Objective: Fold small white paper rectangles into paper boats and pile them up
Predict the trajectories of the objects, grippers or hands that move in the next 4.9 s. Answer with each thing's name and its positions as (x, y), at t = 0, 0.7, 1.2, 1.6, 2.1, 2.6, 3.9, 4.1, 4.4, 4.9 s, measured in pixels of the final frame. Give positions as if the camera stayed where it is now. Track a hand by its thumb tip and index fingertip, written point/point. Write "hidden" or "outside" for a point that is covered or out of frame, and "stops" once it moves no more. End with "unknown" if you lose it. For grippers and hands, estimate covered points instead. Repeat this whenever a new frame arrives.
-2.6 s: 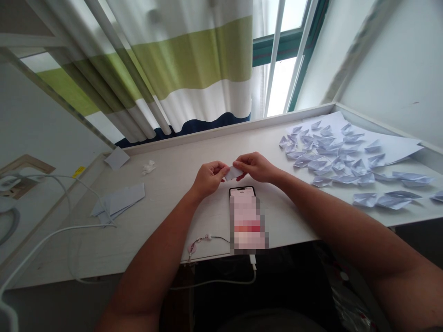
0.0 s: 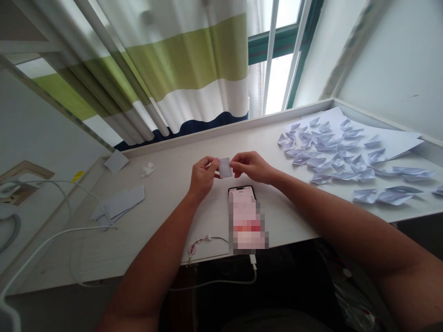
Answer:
left hand: (223, 157)/(220, 165) (229, 163)/(225, 169) (229, 168)/(228, 170) (226, 163)/(221, 165) (227, 164)/(223, 165) (231, 165)/(230, 164) (231, 162)/(228, 166) (230, 161)/(228, 164) (229, 161)/(226, 162) (226, 160)/(224, 157)
right hand: (226, 166)/(230, 169) (228, 177)/(222, 169) (227, 167)/(225, 165) (228, 168)/(223, 162) (227, 169)/(222, 161) (226, 167)/(226, 164) (226, 162)/(231, 167) (226, 164)/(232, 169) (225, 169)/(234, 173) (227, 165)/(224, 162)

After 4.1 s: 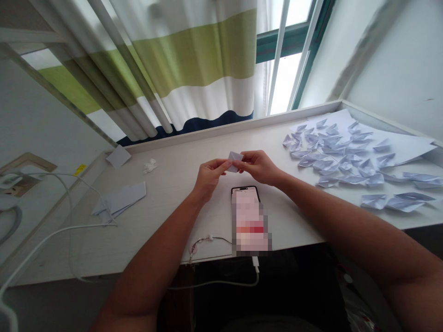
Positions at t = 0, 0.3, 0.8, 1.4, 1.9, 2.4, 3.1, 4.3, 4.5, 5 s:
left hand: (235, 160)/(232, 163) (234, 160)/(231, 161) (231, 159)/(229, 156) (236, 164)/(235, 164) (240, 164)/(237, 164) (237, 163)/(232, 162) (240, 164)/(237, 167) (239, 165)/(234, 164) (241, 167)/(235, 157) (234, 162)/(229, 156)
right hand: (231, 163)/(236, 169) (229, 168)/(239, 173) (231, 164)/(228, 161) (231, 166)/(234, 168) (230, 163)/(237, 163) (232, 159)/(236, 161) (230, 163)/(240, 167) (231, 163)/(237, 167) (232, 163)/(237, 165) (232, 160)/(233, 156)

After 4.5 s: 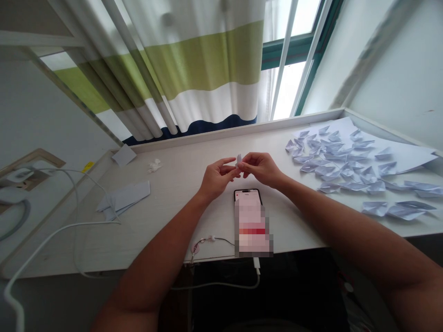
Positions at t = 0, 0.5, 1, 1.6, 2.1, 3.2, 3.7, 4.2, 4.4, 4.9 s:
left hand: (245, 170)/(239, 160) (238, 164)/(233, 159) (236, 164)/(236, 164) (235, 159)/(236, 164) (237, 162)/(235, 160) (237, 167)/(234, 167) (237, 161)/(235, 163) (236, 164)/(232, 156) (238, 165)/(233, 156) (236, 161)/(229, 156)
right hand: (236, 165)/(241, 168) (236, 163)/(238, 158) (239, 163)/(231, 156) (239, 168)/(236, 169) (235, 162)/(242, 166) (238, 161)/(242, 165) (240, 159)/(240, 159) (238, 165)/(240, 161) (238, 164)/(236, 160) (238, 160)/(243, 157)

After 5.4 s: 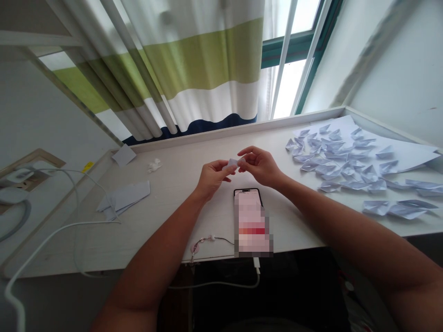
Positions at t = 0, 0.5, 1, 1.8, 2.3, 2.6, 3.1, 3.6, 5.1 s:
left hand: (240, 165)/(235, 165) (238, 161)/(230, 160) (236, 157)/(227, 160) (237, 163)/(234, 164) (234, 162)/(233, 162) (239, 164)/(235, 165) (236, 162)/(228, 156) (236, 164)/(228, 160) (231, 159)/(226, 158)
right hand: (235, 164)/(239, 157) (237, 159)/(239, 159) (235, 162)/(233, 157) (235, 165)/(237, 166) (234, 166)/(234, 163) (235, 161)/(238, 163) (240, 154)/(238, 160) (235, 164)/(236, 167) (237, 157)/(238, 163)

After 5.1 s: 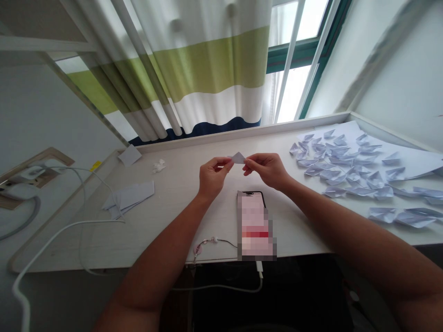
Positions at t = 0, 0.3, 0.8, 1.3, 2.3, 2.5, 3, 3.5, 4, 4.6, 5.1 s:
small folded white paper: (238, 159) (238, 157) (238, 160) (238, 160) (243, 156) (246, 155) (247, 160) (244, 165) (245, 162) (243, 163) (239, 165)
left hand: (236, 161)/(231, 160) (236, 162)/(230, 158) (237, 163)/(233, 164) (235, 159)/(230, 160) (239, 161)/(241, 162) (239, 161)/(242, 162) (244, 166)/(248, 155) (248, 169)/(250, 160) (249, 166)/(244, 155) (248, 163)/(242, 157) (238, 159)/(239, 158)
right hand: (242, 160)/(242, 166) (243, 160)/(243, 166) (243, 160)/(243, 165) (244, 160)/(242, 165) (248, 153)/(249, 154) (250, 154)/(250, 149) (254, 158)/(251, 152) (247, 159)/(248, 158) (243, 160)/(242, 157) (243, 163)/(241, 160) (243, 163)/(235, 163)

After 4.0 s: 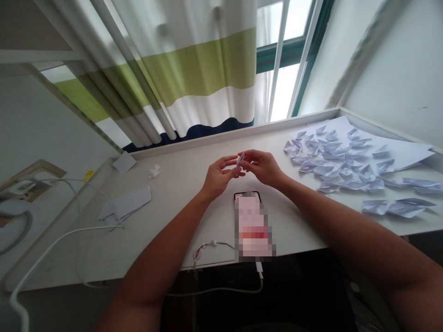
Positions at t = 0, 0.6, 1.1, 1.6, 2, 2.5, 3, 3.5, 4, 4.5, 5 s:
small folded white paper: (239, 163) (238, 164) (234, 167) (237, 167) (238, 169) (235, 166) (235, 171) (232, 175) (236, 176) (234, 173) (234, 169)
left hand: (244, 168)/(239, 157) (243, 164)/(237, 159) (232, 161)/(234, 160) (246, 167)/(232, 156) (246, 169)/(239, 167) (239, 166)/(233, 165) (238, 173)/(233, 171) (237, 167)/(236, 175) (239, 170)/(238, 178) (237, 168)/(235, 174) (242, 170)/(240, 174)
right hand: (237, 162)/(237, 158) (238, 165)/(236, 162) (238, 165)/(230, 165) (235, 164)/(238, 168) (235, 166)/(238, 170) (238, 167)/(235, 167) (239, 169)/(236, 171) (237, 178)/(233, 173) (240, 176)/(234, 176) (238, 169)/(235, 171) (235, 167)/(238, 172)

